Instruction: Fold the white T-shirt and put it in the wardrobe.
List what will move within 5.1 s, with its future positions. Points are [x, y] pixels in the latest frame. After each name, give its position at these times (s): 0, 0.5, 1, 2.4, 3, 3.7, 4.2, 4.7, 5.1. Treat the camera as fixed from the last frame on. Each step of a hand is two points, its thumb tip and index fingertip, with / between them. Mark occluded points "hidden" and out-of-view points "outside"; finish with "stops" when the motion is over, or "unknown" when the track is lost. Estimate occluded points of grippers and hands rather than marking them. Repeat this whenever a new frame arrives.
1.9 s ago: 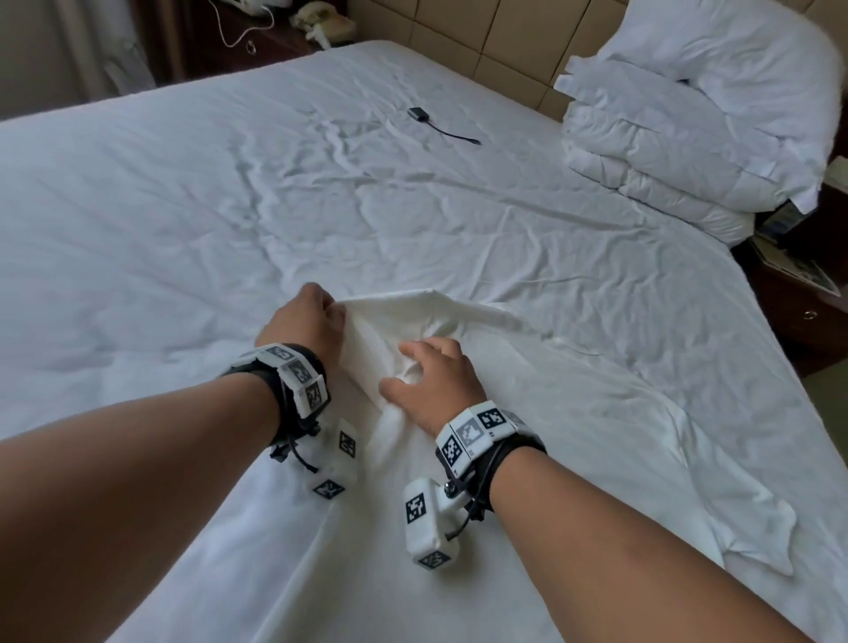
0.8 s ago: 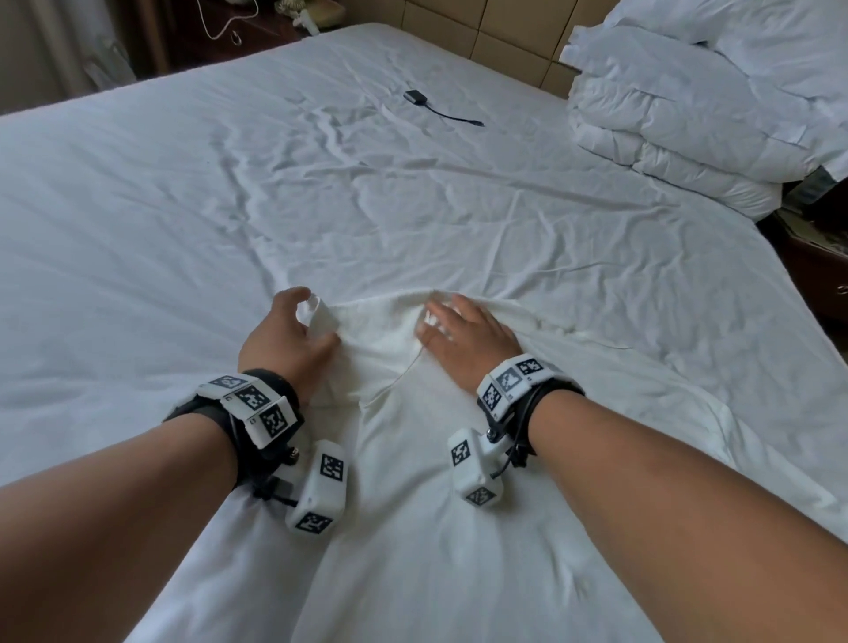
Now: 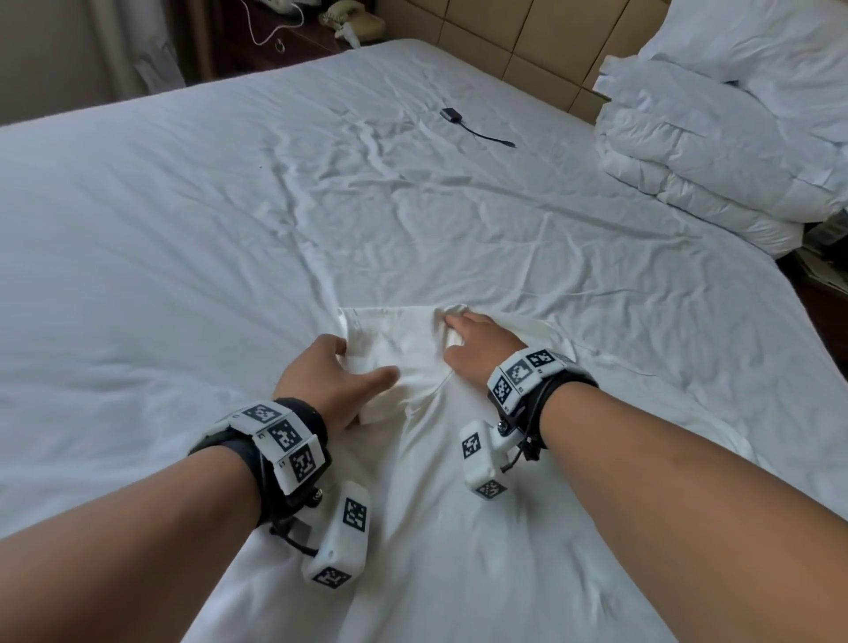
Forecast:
white T-shirt: [504, 517] [471, 523] [495, 515] [547, 534] [626, 540] [607, 505] [603, 506] [636, 501] [635, 505]
left hand: [395, 371]/[355, 350] [395, 389]/[370, 344] [404, 393]/[379, 378] [471, 475]/[463, 443] [643, 538]/[636, 530] [773, 631]/[758, 612] [823, 622]/[841, 622] outside/[840, 609] outside
right hand: [453, 347]/[445, 309] [321, 320]/[338, 294] [403, 305]/[391, 284] [539, 448]/[546, 401] [708, 572]/[698, 507] [806, 598]/[784, 559] outside [840, 538]/[824, 538] [847, 537]/[815, 555]

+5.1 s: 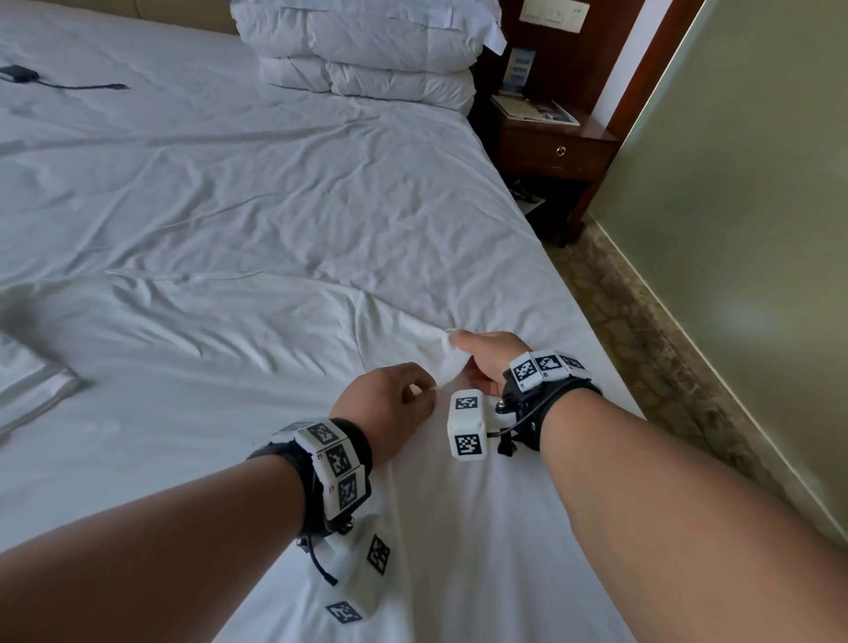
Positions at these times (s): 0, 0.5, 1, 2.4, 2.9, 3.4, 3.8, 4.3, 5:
white T-shirt: [205, 418] [137, 447] [118, 464] [113, 468] [135, 518] outside outside outside outside
left hand: [433, 389]/[434, 392] [366, 374]/[355, 393] [276, 425]/[277, 428] [306, 437]/[297, 441] [174, 577]/[182, 572] outside outside unknown
right hand: [441, 333]/[450, 360] [365, 289]/[374, 314] [351, 333]/[344, 339] [286, 381]/[316, 316] [257, 558]/[304, 450] outside outside outside outside

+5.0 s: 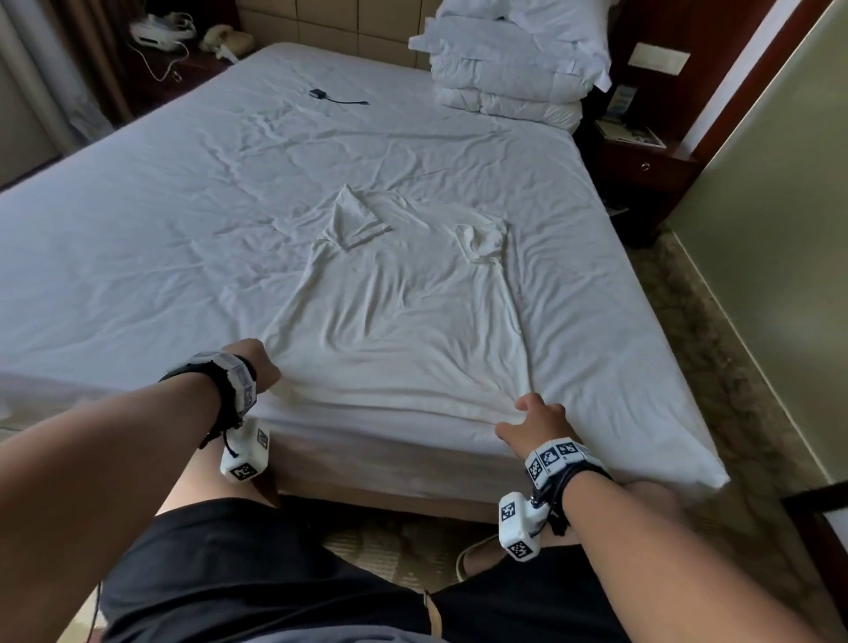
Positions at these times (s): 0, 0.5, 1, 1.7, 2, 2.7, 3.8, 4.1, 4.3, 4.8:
white T-shirt: [404, 305] [411, 302] [410, 295] [416, 261] [424, 256] [416, 249] [407, 260] stops
left hand: [268, 373]/[261, 382] [250, 368]/[266, 351] [256, 314]/[260, 321] [279, 212]/[280, 230] [300, 190]/[300, 208] [333, 171]/[327, 185] [339, 186]/[327, 202] [339, 193]/[333, 203] [341, 193]/[340, 203] [360, 206]/[342, 212]
right hand: [500, 427]/[517, 408] [530, 417]/[511, 402] [548, 354]/[549, 367] [554, 268]/[557, 286] [549, 244]/[548, 260] [519, 214]/[520, 226] [492, 201]/[502, 227] [489, 222]/[499, 228] [485, 225]/[503, 220] [488, 227]/[493, 218]

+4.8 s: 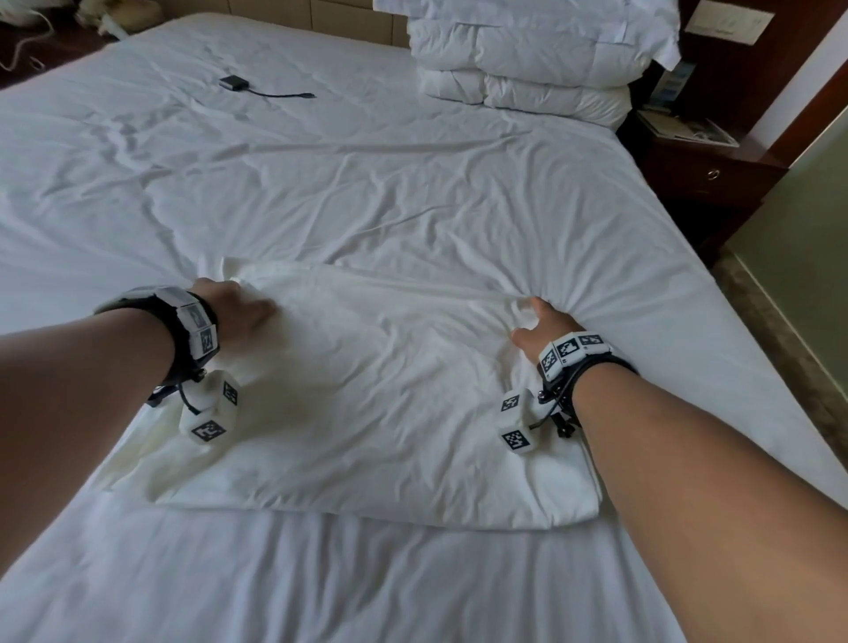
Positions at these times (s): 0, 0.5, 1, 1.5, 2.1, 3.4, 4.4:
white T-shirt: [371, 395] [396, 403] [351, 390] [349, 394] [348, 388] [238, 399] [249, 379]
left hand: [270, 301]/[237, 313] [272, 291]/[235, 271] [599, 544]/[560, 489] [569, 481]/[555, 482] [536, 485]/[492, 502] [109, 458]/[97, 487] [144, 460]/[118, 477]
right hand: [520, 332]/[525, 308] [516, 331]/[519, 308] [541, 324]/[544, 305] [527, 322]/[535, 321] [537, 271]/[544, 283] [234, 235]/[241, 253] [314, 452]/[374, 412]

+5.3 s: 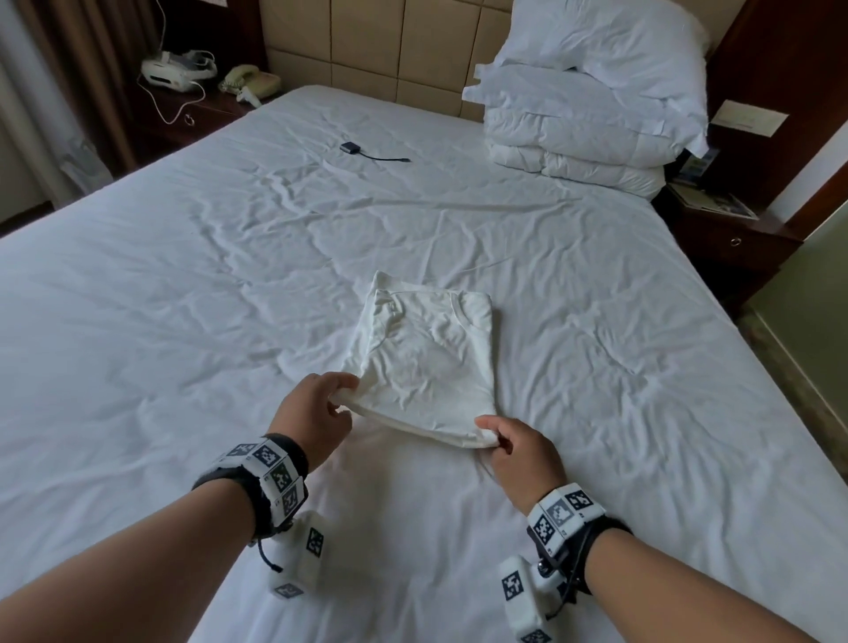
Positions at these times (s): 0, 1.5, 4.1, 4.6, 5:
white T-shirt: [424, 361] [431, 322] [474, 488] [626, 397] outside
left hand: [340, 415]/[359, 386] [429, 315]/[429, 300] unknown
right hand: [498, 451]/[475, 424] [428, 323]/[419, 300] [471, 520]/[481, 483] [715, 440]/[705, 384] outside

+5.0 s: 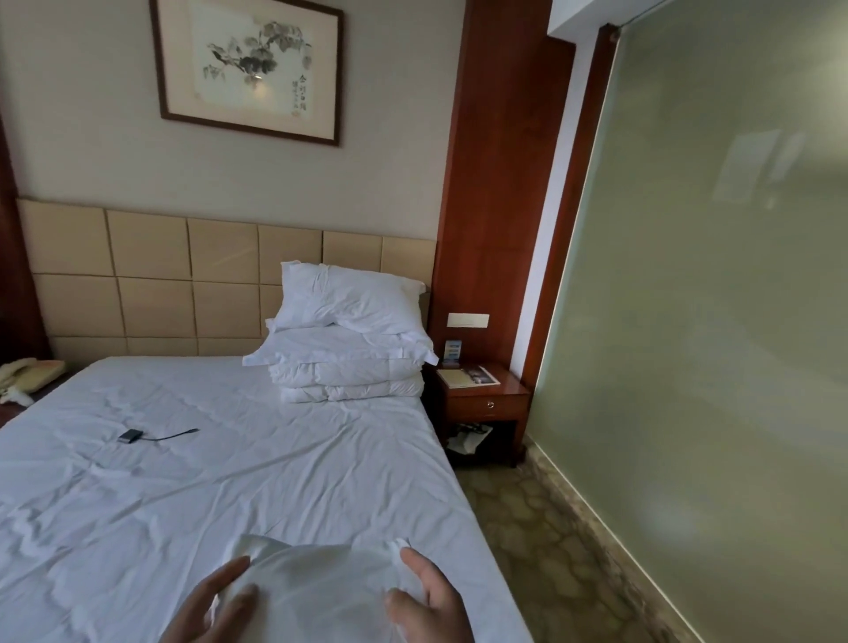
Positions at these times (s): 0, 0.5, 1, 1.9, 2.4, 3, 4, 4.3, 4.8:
white T-shirt: [322, 594] [534, 419] [817, 371] outside hidden hidden hidden hidden hidden
right hand: [383, 610]/[387, 564] [601, 425]/[606, 389] outside unknown

